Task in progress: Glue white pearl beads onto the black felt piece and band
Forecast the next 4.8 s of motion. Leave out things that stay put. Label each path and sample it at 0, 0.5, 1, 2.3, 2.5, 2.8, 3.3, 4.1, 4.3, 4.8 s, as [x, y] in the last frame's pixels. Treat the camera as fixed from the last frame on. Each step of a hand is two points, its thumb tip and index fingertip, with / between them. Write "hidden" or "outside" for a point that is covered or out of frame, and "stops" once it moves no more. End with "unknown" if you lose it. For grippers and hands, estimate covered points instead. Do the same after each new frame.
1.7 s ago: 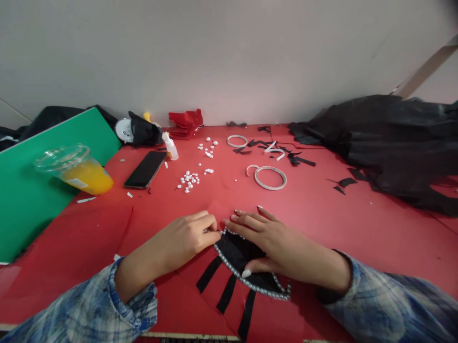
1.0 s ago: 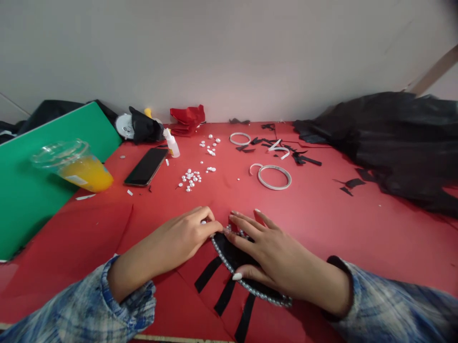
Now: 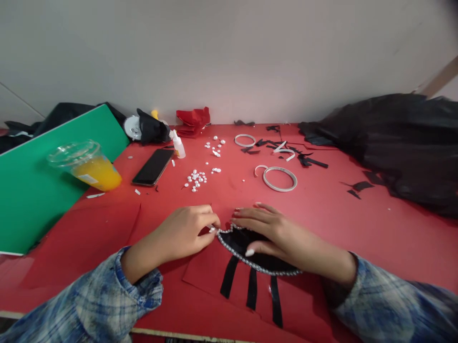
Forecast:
red sheet with pearl-edged black felt piece: [256, 261] [256, 259] [250, 255] [251, 253] [252, 256] [250, 256] [250, 253] [251, 252] [251, 250] [247, 256]
long curled white tape backing strip: [213, 230] [213, 226] [212, 225] [207, 217] [207, 218] [208, 219] [207, 217] [201, 215] [204, 218] [201, 210]
left hand: [213, 228]/[218, 231] [216, 226]/[214, 230] [216, 225]/[220, 229] [213, 228]/[218, 220] [212, 225]/[218, 218] [213, 225]/[220, 218] [209, 223]/[215, 213] [210, 203]/[209, 196] [213, 215]/[212, 200] [210, 204]/[207, 198]
right hand: [245, 251]/[230, 224] [227, 228]/[225, 225] [227, 227]/[227, 226] [229, 228]/[227, 226] [225, 228]/[224, 225] [225, 228]/[225, 225] [225, 226]/[223, 224] [226, 227]/[223, 228] [228, 225]/[222, 228] [237, 217]/[222, 214]

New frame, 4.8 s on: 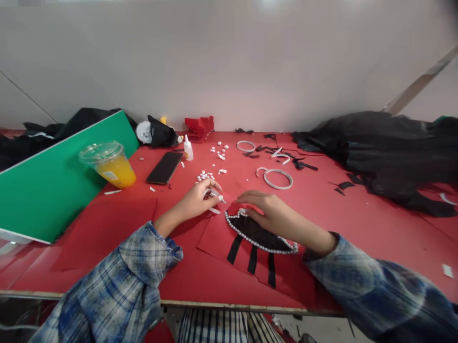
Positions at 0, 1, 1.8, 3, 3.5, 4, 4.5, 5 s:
red sheet with pearl-edged black felt piece: [257, 238] [253, 230] [251, 231] [257, 223] stops
long curled white tape backing strip: [215, 203] [216, 206] [213, 193] hidden hidden [220, 209] [217, 206] [214, 206]
left hand: [223, 197]/[219, 193] [230, 202]/[229, 200] [219, 197]/[221, 191] [210, 210]/[227, 212] [216, 208]/[229, 210] [212, 205]/[228, 204] [212, 204]/[223, 203] [215, 209]/[223, 201]
right hand: [247, 207]/[233, 205] [236, 209]/[234, 215] [240, 215]/[236, 204] [237, 221]/[225, 217] [232, 217]/[223, 218] [231, 216]/[223, 221] stops

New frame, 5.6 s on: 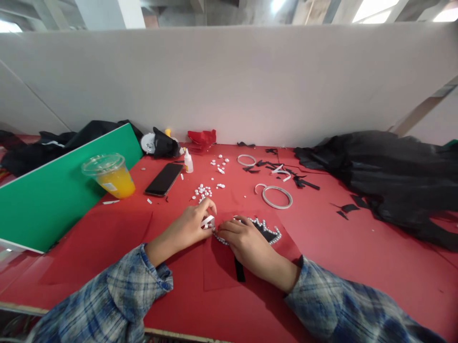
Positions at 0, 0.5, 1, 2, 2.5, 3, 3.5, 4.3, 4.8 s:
long curled white tape backing strip: [208, 221] [193, 193] [194, 198] [198, 204] [198, 203] [206, 202] [215, 210] [220, 221] [214, 216]
left hand: [208, 223]/[213, 215] [196, 198]/[199, 188] [202, 199]/[201, 191] [205, 206]/[206, 196] [203, 204]/[205, 197] [206, 200]/[210, 198] [217, 211]/[223, 205] [225, 224]/[227, 214] [222, 219]/[220, 218]
right hand: [228, 236]/[215, 239] [231, 235]/[214, 232] [230, 237]/[211, 240] [227, 237]/[205, 232] [233, 225]/[217, 212] [256, 194]/[251, 178] [227, 209]/[231, 223] [226, 216]/[226, 228] [229, 215]/[226, 224]

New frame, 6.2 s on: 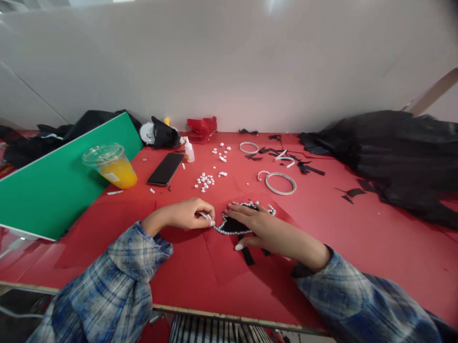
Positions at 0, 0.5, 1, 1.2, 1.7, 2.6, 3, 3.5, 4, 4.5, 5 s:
long curled white tape backing strip: [206, 217] [207, 214] [210, 217] [212, 217] [211, 214] [210, 203] [203, 190] [209, 185] [221, 205] [224, 214] [205, 196]
left hand: [213, 224]/[210, 228] [213, 220]/[209, 222] [212, 220]/[211, 224] [212, 219]/[210, 223] [208, 218]/[211, 224] [210, 208]/[206, 213] [207, 195]/[204, 199] [216, 196]/[215, 189] [226, 210]/[232, 206] [232, 222]/[234, 217] [217, 208]/[212, 201]
right hand: [236, 247]/[223, 213] [237, 246]/[221, 215] [227, 225]/[216, 229] [223, 228]/[213, 234] [222, 224]/[211, 230] [227, 227]/[212, 230] [231, 207]/[227, 209] [260, 189]/[264, 177] [243, 205]/[236, 191] [238, 209]/[241, 215] [241, 203]/[248, 213]

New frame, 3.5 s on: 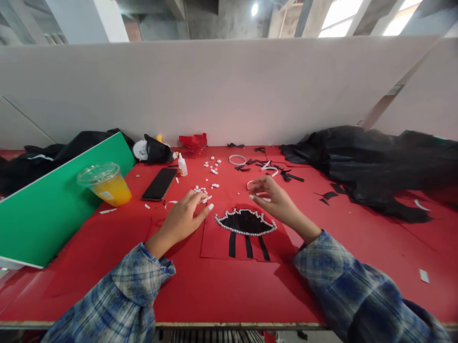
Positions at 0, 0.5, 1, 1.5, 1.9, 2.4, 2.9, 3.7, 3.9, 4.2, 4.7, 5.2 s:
red sheet with pearl-edged black felt piece: [245, 230] [245, 230] [245, 230] [245, 230] [245, 230] [245, 230] [245, 230] [232, 241] stops
long curled white tape backing strip: [203, 197] [215, 216] [218, 225] [199, 209] [175, 180] [187, 203] stops
left hand: [210, 208]/[208, 201] [220, 220]/[226, 216] [226, 230]/[228, 226] [212, 219]/[206, 212] [183, 189]/[168, 172] [231, 252]/[231, 223] [219, 267]/[226, 261] [216, 252]/[217, 246] [222, 243]/[223, 235] [227, 248]/[227, 240] [224, 210]/[228, 216] [232, 188]/[234, 189]
right hand: [249, 198]/[252, 187] [235, 214]/[228, 201] [231, 217]/[234, 224] [233, 212]/[240, 221] [233, 210]/[234, 223] [233, 221]/[231, 238] [226, 234]/[226, 252] [233, 241]/[226, 230] [228, 229]/[229, 238] [232, 240]/[227, 238] [244, 204]/[232, 200] [248, 201]/[239, 203]

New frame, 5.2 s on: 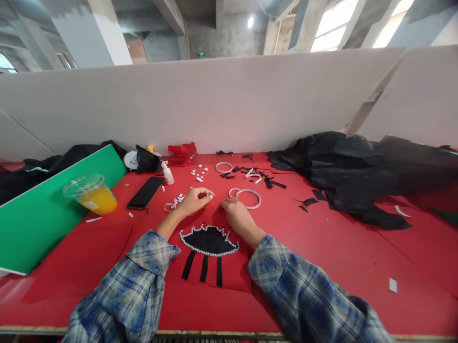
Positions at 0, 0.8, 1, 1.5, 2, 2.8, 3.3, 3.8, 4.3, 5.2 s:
short white tape piece: hidden hidden hidden hidden hidden [232, 194] [230, 192] [211, 188] stops
left hand: [211, 197]/[214, 197] [207, 196]/[208, 194] [210, 200]/[211, 196] [229, 209]/[227, 210] [210, 189]/[215, 189] [233, 195]/[237, 184] [225, 188]/[229, 186] [213, 173]/[211, 181] [204, 168]/[203, 178] [177, 183]/[181, 181]
right hand: [227, 209]/[220, 211] [234, 198]/[233, 197] [244, 194]/[239, 193] [259, 192]/[255, 191] [264, 191]/[260, 188] [285, 182]/[281, 179] stops

